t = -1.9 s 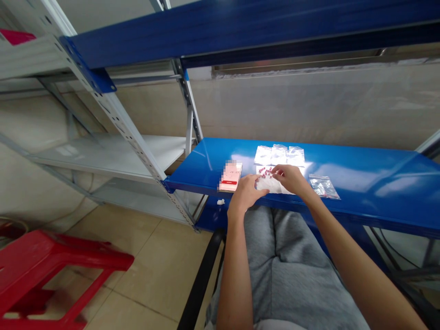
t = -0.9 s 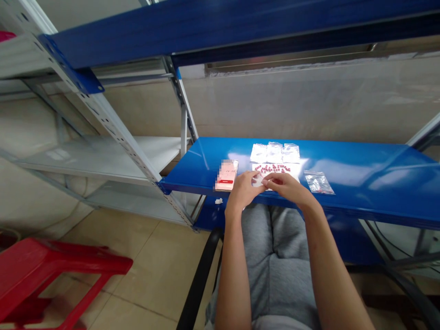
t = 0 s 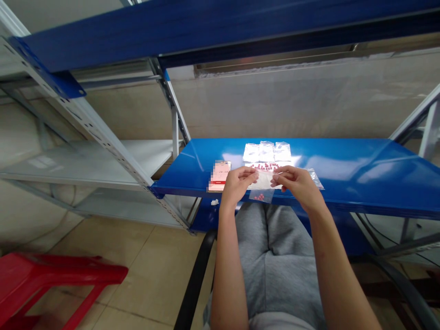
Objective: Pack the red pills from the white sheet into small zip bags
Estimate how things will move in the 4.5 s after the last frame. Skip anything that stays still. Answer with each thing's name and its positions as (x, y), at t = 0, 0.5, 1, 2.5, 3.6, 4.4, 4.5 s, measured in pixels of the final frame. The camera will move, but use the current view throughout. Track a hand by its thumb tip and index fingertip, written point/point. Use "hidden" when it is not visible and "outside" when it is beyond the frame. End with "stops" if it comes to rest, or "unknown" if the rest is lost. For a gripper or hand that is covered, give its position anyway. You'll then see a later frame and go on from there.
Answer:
small clear zip bag: (262, 187) (267, 180) (266, 182) (273, 182) (278, 182) (333, 167) (339, 169)
left hand: (259, 174)/(258, 173) (264, 171)/(263, 173) (261, 170)/(261, 173) (270, 170)/(269, 172) (274, 172)/(271, 172) (324, 162)/(322, 160) (330, 165)/(326, 159)
right hand: (272, 175)/(274, 174) (276, 173)/(278, 177) (273, 174)/(274, 176) (276, 172)/(278, 177) (283, 171)/(284, 175) (337, 170)/(340, 173) (343, 173)/(345, 174)

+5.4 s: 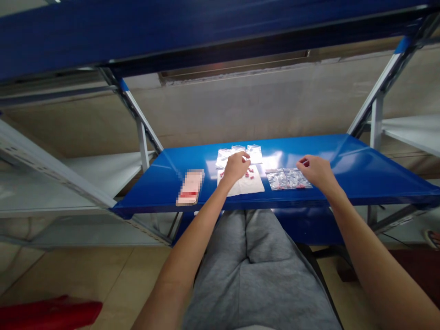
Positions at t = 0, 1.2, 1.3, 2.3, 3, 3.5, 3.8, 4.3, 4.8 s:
small clear zip bag: (238, 149) (237, 150) (236, 143) (229, 190) (231, 191) stops
left hand: (249, 161)/(251, 160) (231, 151)/(233, 151) (229, 149)/(231, 149) (235, 201)/(228, 182) (239, 197)/(233, 182) stops
right hand: (297, 163)/(296, 166) (242, 158)/(243, 151) (241, 152)/(244, 146) (232, 187)/(241, 193) (231, 187)/(236, 199) (233, 184)/(238, 196) (237, 184)/(239, 189) (255, 177)/(252, 176) (248, 177)/(248, 179)

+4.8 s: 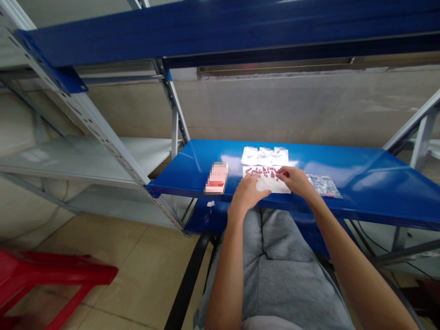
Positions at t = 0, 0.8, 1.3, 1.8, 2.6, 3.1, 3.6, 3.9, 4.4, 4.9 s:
small clear zip bag: (262, 186) (266, 186) (266, 186) (254, 185) (248, 185) stops
left hand: (270, 192)/(263, 178) (273, 194)/(266, 178) (273, 193)/(267, 181) (259, 190)/(253, 179) (254, 189)/(247, 181) (250, 189)/(246, 183) (252, 190)/(245, 180) stops
right hand: (277, 175)/(276, 178) (276, 182)/(276, 182) (270, 180)/(273, 185) (261, 175)/(258, 175) (251, 178)/(250, 182) (252, 175)/(250, 175) (252, 174)/(251, 176) (249, 179)/(250, 183) (252, 176)/(251, 178) (245, 179)/(247, 184)

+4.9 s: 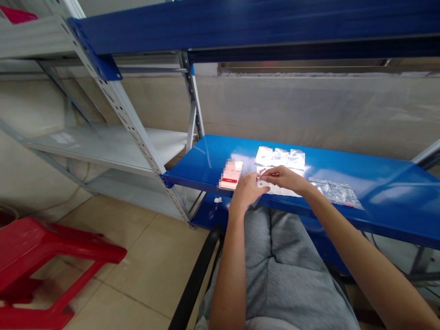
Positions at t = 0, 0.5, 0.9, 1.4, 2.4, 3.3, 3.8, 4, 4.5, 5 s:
small clear zip bag: (261, 184) (261, 184) (261, 183) (264, 186) (294, 188) (303, 190) (299, 192) (305, 190) (315, 190) (334, 189)
left hand: (269, 188)/(263, 178) (267, 188)/(263, 182) (270, 188)/(263, 178) (276, 187)/(268, 173) (291, 175)/(285, 176) (299, 179)/(298, 181) (297, 182)/(299, 182) (299, 181)/(300, 176) (305, 177)/(303, 177) (319, 179)/(316, 179)
right hand: (262, 178)/(262, 183) (265, 175)/(263, 176) (266, 172)/(265, 175) (269, 181)/(270, 187) (301, 177)/(299, 179) (301, 178)/(302, 183) (302, 181)/(302, 186) (307, 180)/(308, 186) (312, 180)/(312, 184) (330, 173)/(331, 179)

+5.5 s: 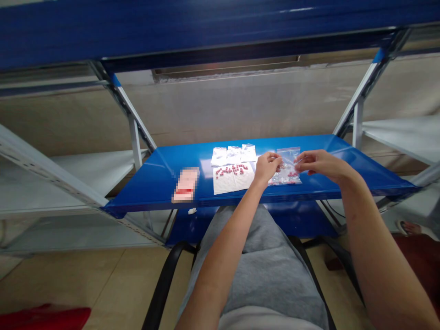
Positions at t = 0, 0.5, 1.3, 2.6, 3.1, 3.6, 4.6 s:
small clear zip bag: (287, 164) (308, 171) (304, 174) stops
small clear zip bag: (234, 154) (234, 154) (237, 153) (235, 175) (227, 187) (228, 187) (227, 193)
left hand: (281, 158)/(281, 158) (300, 170)/(302, 170) (236, 153)/(241, 150) (234, 170)/(232, 162) (222, 188)/(222, 181) (223, 189)/(223, 181) (225, 193)/(221, 182)
right hand: (294, 166)/(295, 164) (315, 173)/(311, 173) (258, 158)/(261, 156) (237, 173)/(241, 163) (232, 180)/(236, 167) (235, 178)/(238, 170) (232, 185)/(236, 186)

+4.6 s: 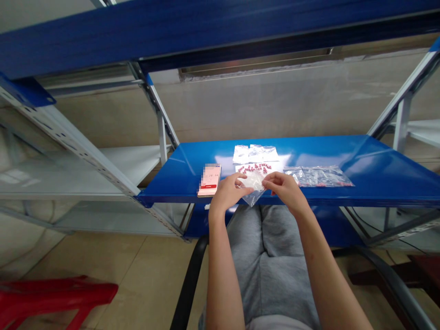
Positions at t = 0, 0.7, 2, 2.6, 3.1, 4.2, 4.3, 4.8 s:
left hand: (253, 190)/(248, 179) (260, 196)/(253, 183) (254, 194)/(245, 177) (254, 194)/(245, 177) (261, 192)/(254, 175) (257, 190)/(251, 173) stops
right hand: (262, 182)/(264, 184) (254, 185)/(258, 188) (271, 172)/(267, 171) (268, 171)/(265, 172) (253, 179)/(255, 181) (258, 174)/(260, 176) (254, 178)/(256, 181) (261, 172)/(260, 171)

